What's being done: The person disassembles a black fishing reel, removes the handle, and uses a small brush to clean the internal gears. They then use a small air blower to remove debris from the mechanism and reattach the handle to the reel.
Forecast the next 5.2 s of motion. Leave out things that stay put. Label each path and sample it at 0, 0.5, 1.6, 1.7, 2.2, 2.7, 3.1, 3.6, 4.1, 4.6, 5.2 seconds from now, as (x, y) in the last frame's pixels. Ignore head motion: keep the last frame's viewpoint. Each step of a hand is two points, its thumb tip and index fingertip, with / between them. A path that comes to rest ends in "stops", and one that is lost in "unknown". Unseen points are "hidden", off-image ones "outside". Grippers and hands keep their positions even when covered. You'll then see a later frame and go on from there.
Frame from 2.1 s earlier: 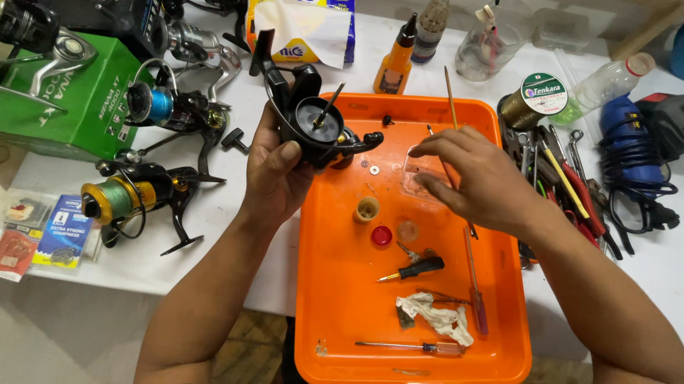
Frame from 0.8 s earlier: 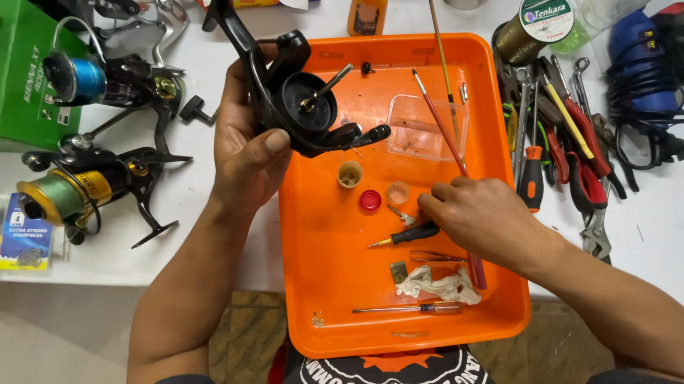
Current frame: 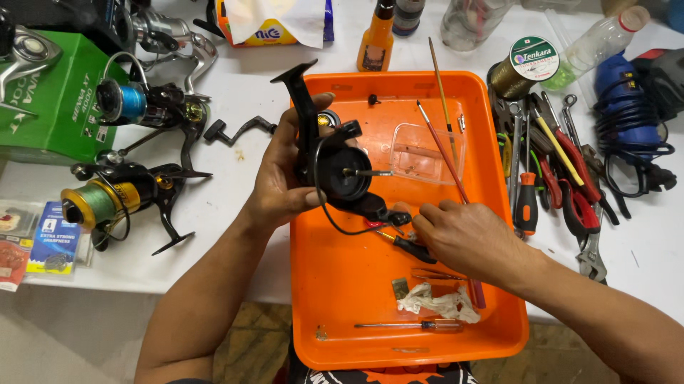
black fishing reel body: (333, 169) (341, 184) (348, 189) (349, 190) (361, 186) (379, 192) (380, 194) (378, 192) (366, 187) (369, 182) (376, 202)
small brass nut: hidden hidden hidden hidden (480, 208) (463, 205) (457, 209) (458, 201) (462, 204) (456, 195) (461, 204)
small black-handled screwdriver: (409, 247) (403, 267) stops
left hand: (320, 203)/(318, 98) (321, 215)/(338, 103) (332, 218)/(344, 111) (333, 219)/(343, 111) (362, 219)/(361, 125) (378, 228)/(370, 143) (379, 228)/(370, 141) (380, 225)/(371, 140) (363, 220)/(360, 126) (375, 218)/(356, 134) (384, 229)/(370, 156)
right hand: (435, 234)/(431, 230) (433, 230)/(434, 227) (437, 212)/(427, 207) (439, 213)/(428, 208) (488, 216)/(480, 201) (464, 216)/(470, 197) (459, 217)/(454, 199) (460, 211)/(472, 204) (462, 218)/(457, 195) (458, 210)/(461, 191) (453, 218)/(457, 196)

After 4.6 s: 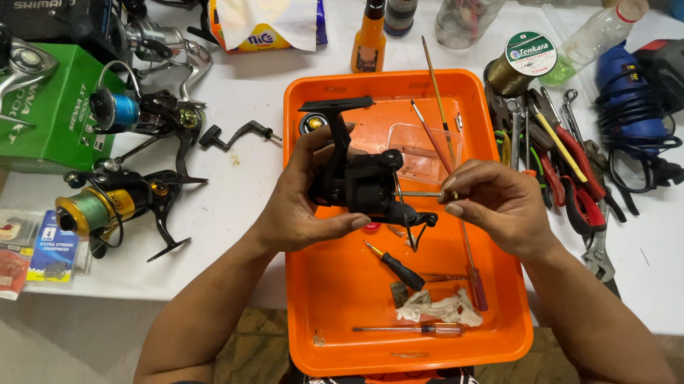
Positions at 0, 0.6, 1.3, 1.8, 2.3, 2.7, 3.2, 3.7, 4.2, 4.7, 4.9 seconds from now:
black fishing reel body: (358, 183) (366, 204) (369, 233) (347, 178) (354, 181) (356, 194) (354, 179) (354, 198) (352, 206) (355, 212) (354, 212)
small brass nut: (449, 195) (455, 204) (463, 215) (461, 194) (455, 194) (452, 211) (387, 246) (450, 218) (453, 180) (455, 190) (455, 192)
left hand: (365, 220)/(343, 135) (376, 231)/(358, 156) (376, 263)/(381, 272) (356, 203)/(337, 133) (328, 199)/(362, 132) (328, 190)/(365, 166) (338, 211)/(351, 154) (344, 198)/(348, 172) (344, 222)/(350, 180) (362, 235)/(354, 188) (364, 235)/(354, 189)
right hand: (452, 210)/(454, 190) (447, 218)/(451, 196) (455, 227)/(462, 209) (456, 205)/(461, 186) (451, 203)/(455, 188) (438, 220)/(445, 199) (383, 255)/(390, 236) (441, 226)/(456, 206) (450, 189)/(464, 173) (450, 200)/(459, 184) (449, 204)/(457, 185)

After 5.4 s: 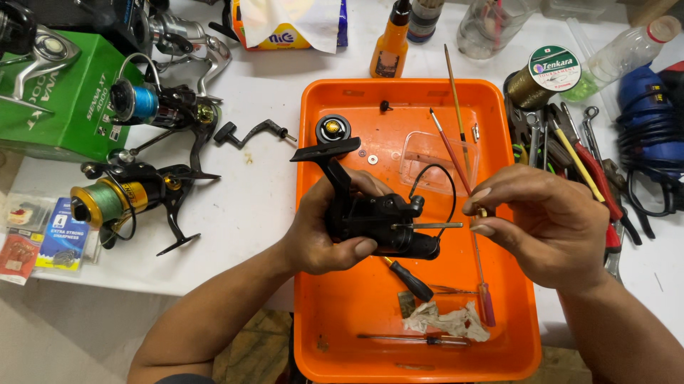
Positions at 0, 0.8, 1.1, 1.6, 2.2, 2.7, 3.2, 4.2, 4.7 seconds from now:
black fishing reel body: (372, 221) (372, 221) (376, 224) (385, 229) (388, 230) stops
small brass nut: (481, 212) (475, 226) (470, 228) hidden hidden hidden hidden hidden hidden
left hand: (368, 242)/(374, 196) (377, 248)/(380, 199) (383, 251)/(383, 203) (394, 253)/(395, 209) (396, 253)/(401, 209) (393, 256)/(400, 211) stops
right hand: (477, 228)/(487, 201) (463, 240)/(481, 218) (457, 242)/(473, 220) (426, 244)/(435, 228) (423, 243)/(427, 229) (419, 245)/(423, 231) (426, 252)/(429, 240) (424, 257)/(436, 237) (419, 249)/(433, 233)

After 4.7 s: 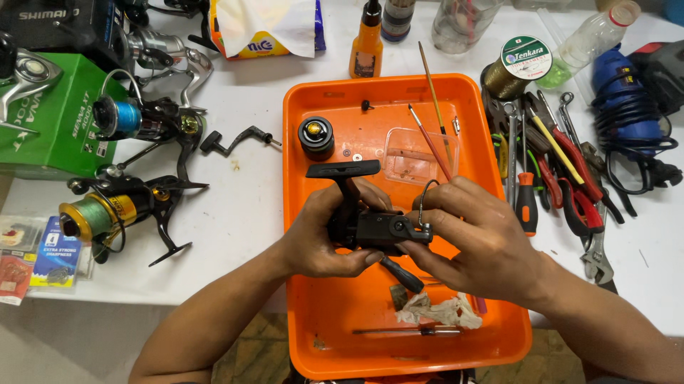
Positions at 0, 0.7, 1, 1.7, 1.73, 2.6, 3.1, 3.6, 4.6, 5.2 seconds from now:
black fishing reel body: (370, 228) (370, 227) (372, 227) (373, 229) (373, 230) (374, 231) (371, 228) (373, 228) (373, 220) (305, 160)
left hand: (380, 251)/(382, 208) (381, 251)/(377, 208) (380, 250)/(379, 207) (382, 252)/(378, 206) (382, 253)/(378, 207) (384, 252)/(380, 207) (376, 252)/(380, 209) (370, 242)/(380, 208) (370, 229)/(370, 199) (274, 156)/(295, 138)
right hand: (400, 240)/(413, 223) (404, 236)/(415, 222) (403, 235)/(411, 219) (404, 241)/(409, 218) (404, 240)/(408, 219) (405, 236)/(408, 219) (398, 242)/(411, 225) (403, 246)/(402, 235) (406, 238)/(399, 226) (518, 124)/(535, 133)

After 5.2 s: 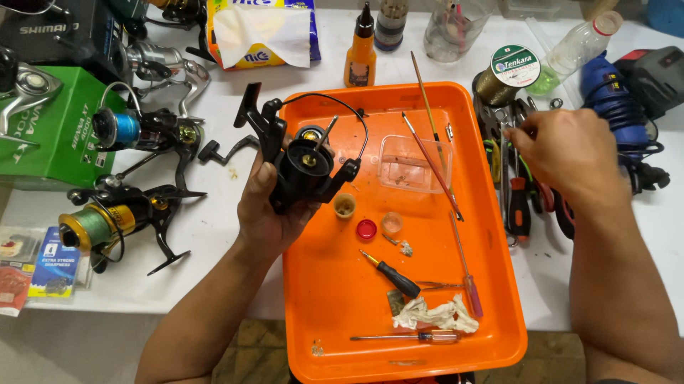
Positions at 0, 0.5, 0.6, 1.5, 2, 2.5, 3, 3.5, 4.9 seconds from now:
black fishing reel body: (301, 169) (311, 170) (315, 172) (327, 197) (326, 204) (330, 207) (343, 217) (336, 198) (338, 237)
small brass nut: (309, 160) (318, 157) (322, 159) (345, 185) hidden hidden hidden hidden hidden
silver ring wrench: (504, 176) (499, 177) (503, 174) (483, 177) (414, 197) (404, 205) (413, 184) (401, 179) (414, 207)
left hand: (270, 165)/(291, 147) (299, 188)/(305, 146) (303, 193)/(313, 144) (346, 218)/(329, 175) (352, 226)/(331, 179) (351, 220)/(329, 179) (356, 240)/(361, 183) (358, 208)/(346, 166) (356, 224)/(361, 201)
right hand: (509, 131)/(526, 138) (497, 155)/(515, 166) (503, 151)/(519, 156) (486, 191)/(468, 186) (418, 215)/(410, 214) (400, 220)/(395, 230) (419, 215)/(408, 209) (412, 209)/(410, 224) (420, 226)/(414, 227)

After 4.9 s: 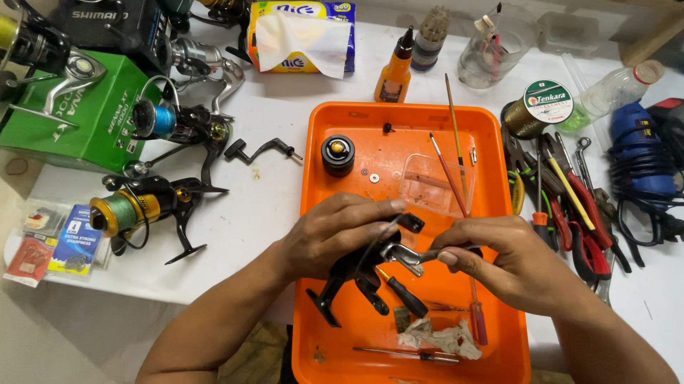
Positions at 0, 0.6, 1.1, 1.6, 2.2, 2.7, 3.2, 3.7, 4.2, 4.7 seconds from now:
black fishing reel body: (361, 259) (367, 249) (364, 265) (367, 260) (363, 256) (371, 278) (363, 261) (368, 264) (351, 238) (268, 175)
silver ring wrench: (454, 254) (425, 281) (451, 252) (458, 252) (427, 268) (469, 257) (426, 274) (449, 261) (430, 233) (398, 132)
left hand: (380, 249)/(389, 228) (378, 247)/(377, 218) (385, 289)/(397, 226) (385, 254)/(388, 231) (382, 257)/(380, 223) (390, 297)/(414, 245) (387, 263)/(390, 229) (391, 264)/(401, 238) (377, 247)/(373, 212) (295, 170)/(271, 147)
right hand: (442, 257)/(434, 256) (414, 266)/(416, 283) (433, 245)/(421, 250) (444, 253)/(437, 254) (413, 260)/(413, 271) (444, 250)/(430, 253) (414, 266)/(401, 274) (427, 250)/(421, 262) (441, 235)/(436, 213) (385, 238)/(391, 198)

